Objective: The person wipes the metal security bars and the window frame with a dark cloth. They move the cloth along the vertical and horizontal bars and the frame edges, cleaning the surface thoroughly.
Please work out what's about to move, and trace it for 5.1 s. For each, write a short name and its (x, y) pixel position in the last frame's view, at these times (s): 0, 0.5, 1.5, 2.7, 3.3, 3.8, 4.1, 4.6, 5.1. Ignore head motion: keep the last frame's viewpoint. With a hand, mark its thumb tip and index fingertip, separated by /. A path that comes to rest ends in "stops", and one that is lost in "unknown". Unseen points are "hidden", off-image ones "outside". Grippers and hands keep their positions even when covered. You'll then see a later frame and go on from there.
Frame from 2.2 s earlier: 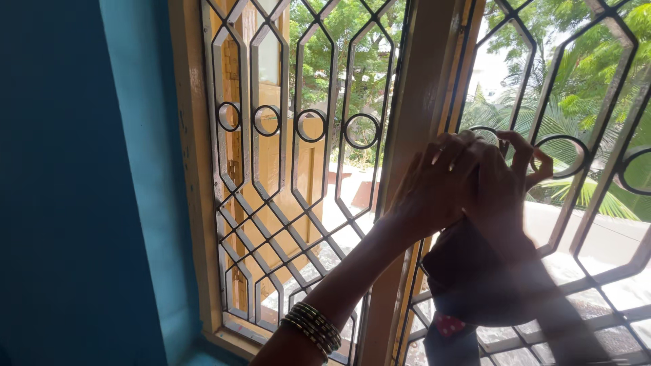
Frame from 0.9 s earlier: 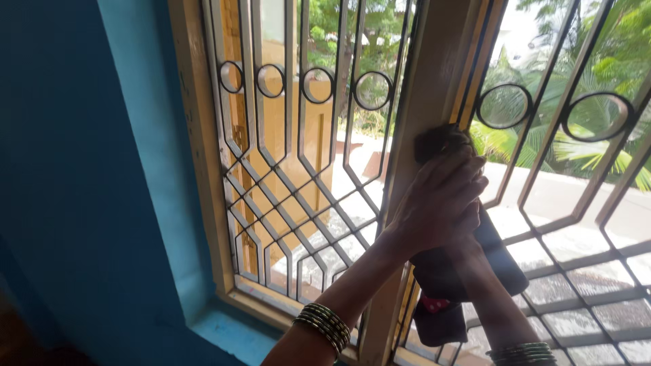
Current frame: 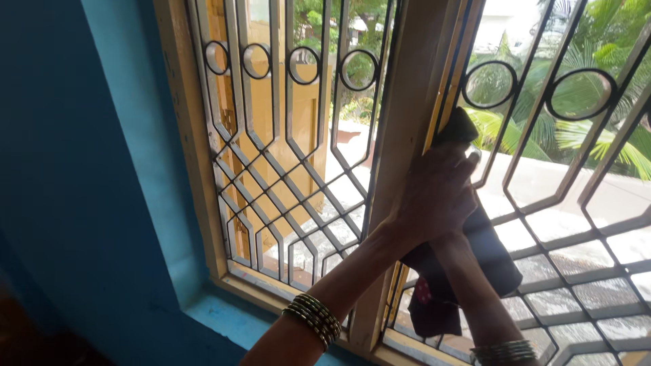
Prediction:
dark cleaning cloth: (460, 239) (445, 229) (488, 222) (491, 214) (486, 224) (521, 223) (511, 244) (450, 241) (428, 239)
left hand: (466, 191)/(473, 156) (469, 167)/(476, 146) (543, 166)/(539, 112) (534, 182)/(549, 156) (527, 221)/(539, 194) (542, 222)/(551, 189) (528, 244)/(536, 214) (482, 186)/(484, 161) (454, 230)/(459, 200)
right hand: (416, 187)/(422, 168) (435, 183)/(442, 164) (508, 141)/(524, 110) (489, 183)/(498, 162) (479, 207)/(487, 190) (468, 196)/(475, 179) (467, 215)/(475, 198) (448, 186)/(454, 169) (421, 225)/(425, 210)

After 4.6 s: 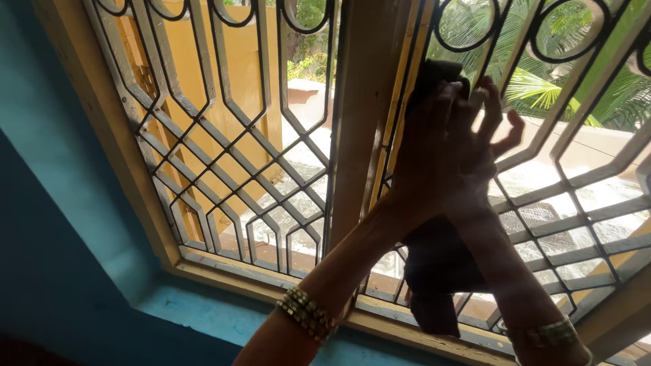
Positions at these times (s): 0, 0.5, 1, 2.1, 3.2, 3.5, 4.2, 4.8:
dark cleaning cloth: (442, 224) (413, 221) (409, 235) (414, 254) (449, 290) (501, 290) (468, 303) (539, 303)
left hand: (483, 150)/(493, 117) (449, 211)/(459, 173) (450, 213)/(453, 170) (463, 260)/(460, 201) (513, 278)/(498, 209) (538, 249)/(510, 198) (546, 296)/(541, 230) (576, 265)/(577, 203)
right hand: (434, 151)/(439, 129) (400, 201)/(403, 181) (391, 216)/(392, 195) (409, 237)/(413, 215) (461, 218)/(472, 193) (482, 230)/(490, 169) (514, 262)/(493, 229) (530, 240)/(539, 208)

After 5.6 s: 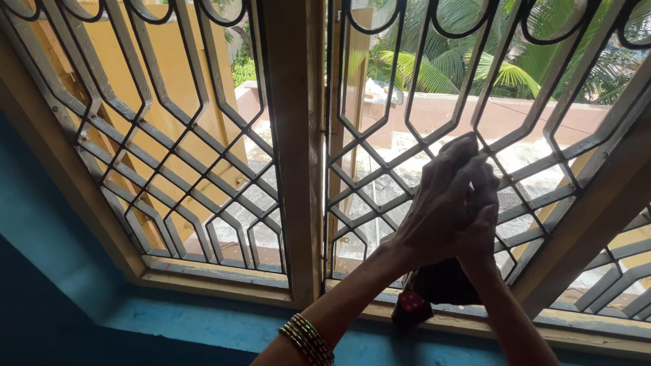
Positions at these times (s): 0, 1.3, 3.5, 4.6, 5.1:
dark cleaning cloth: (448, 249) (481, 261) (530, 285) (523, 277) (491, 277)
left hand: (493, 211)/(485, 157) (540, 244)/(549, 195) (613, 251)/(642, 210) (563, 276)/(602, 238) (565, 246)/(577, 193)
right hand: (469, 191)/(465, 161) (516, 190)/(531, 171) (540, 234)/(557, 220) (544, 220)/(566, 199) (542, 237)/(534, 216)

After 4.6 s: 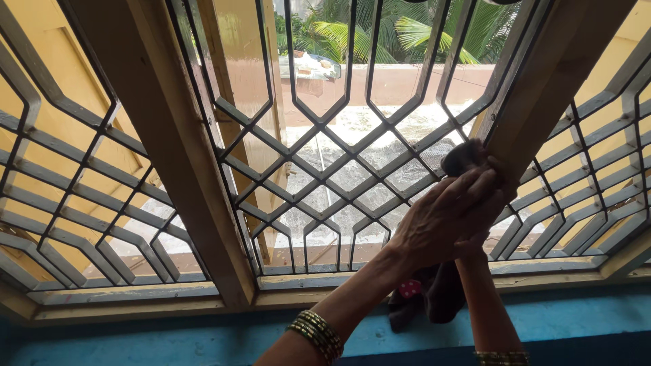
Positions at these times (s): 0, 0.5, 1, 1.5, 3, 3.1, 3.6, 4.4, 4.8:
dark cleaning cloth: (442, 249) (416, 254) (421, 256) (418, 245) (386, 261) (383, 261) (380, 272) (379, 274) (399, 255)
left hand: (476, 242)/(503, 199) (472, 213)/(474, 157) (455, 214)/(463, 167) (487, 219)/(482, 159) (419, 199)/(425, 169) (410, 215)/(414, 184) (426, 240)/(437, 202) (405, 241)/(411, 207) (444, 211)/(447, 165)
right hand: (455, 189)/(472, 165) (459, 204)/(451, 185) (443, 190)/(437, 165) (444, 158)/(458, 134) (396, 179)/(397, 158) (391, 192)/(396, 170) (398, 230)/(395, 216) (382, 210)/(388, 199) (427, 170)/(436, 158)

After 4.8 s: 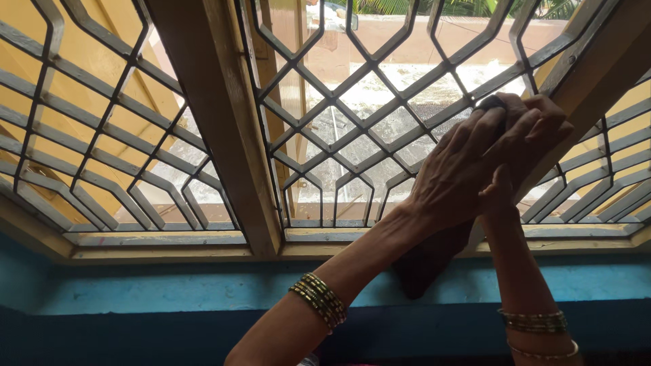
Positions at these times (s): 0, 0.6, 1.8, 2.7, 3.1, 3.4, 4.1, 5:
dark cleaning cloth: (442, 224) (413, 251) (421, 254) (431, 257) (430, 264) (437, 250) (440, 233) (440, 247)
left hand: (495, 178)/(510, 125) (451, 211)/(460, 165) (458, 220)/(475, 182) (458, 226)/(473, 195) (463, 220)/(477, 191) (510, 221)/(531, 204) (501, 201)/(520, 168) (482, 260)/(508, 224)
right hand: (482, 132)/(491, 119) (430, 149)/(438, 143) (457, 193)/(450, 172) (448, 173)/(454, 163) (444, 176)/(461, 164) (473, 187)/(487, 170) (458, 168)/(480, 159) (464, 229)/(468, 216)

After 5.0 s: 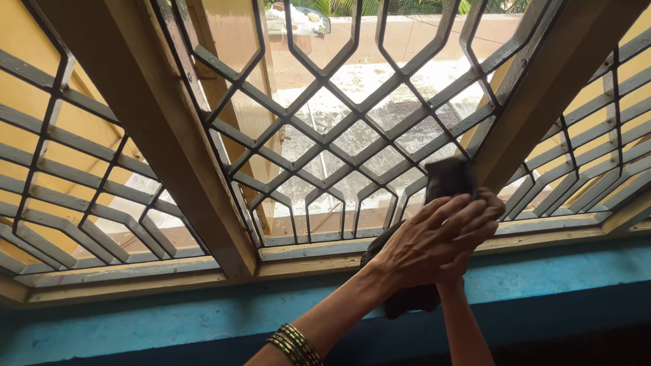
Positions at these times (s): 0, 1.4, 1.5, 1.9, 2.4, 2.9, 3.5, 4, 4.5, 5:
dark cleaning cloth: (422, 249) (412, 241) (412, 245) (423, 251) (429, 259) (452, 232) (443, 239) (452, 249) (454, 254) (444, 248)
left hand: (464, 262)/(488, 224) (444, 196)/(465, 182) (442, 197)/(461, 181) (443, 200)/(457, 193) (441, 226)/(448, 212) (453, 186)/(469, 153) (478, 212)/(494, 160) (430, 182)/(425, 160) (436, 166)/(444, 156) (436, 200)/(435, 181)
right hand: (446, 228)/(450, 214) (424, 196)/(449, 182) (428, 199)/(451, 183) (432, 197)/(455, 184) (453, 228)/(450, 224) (484, 196)/(505, 190) (494, 189)/(473, 171) (468, 197)/(478, 167) (464, 189)/(469, 174) (458, 187)/(465, 176)

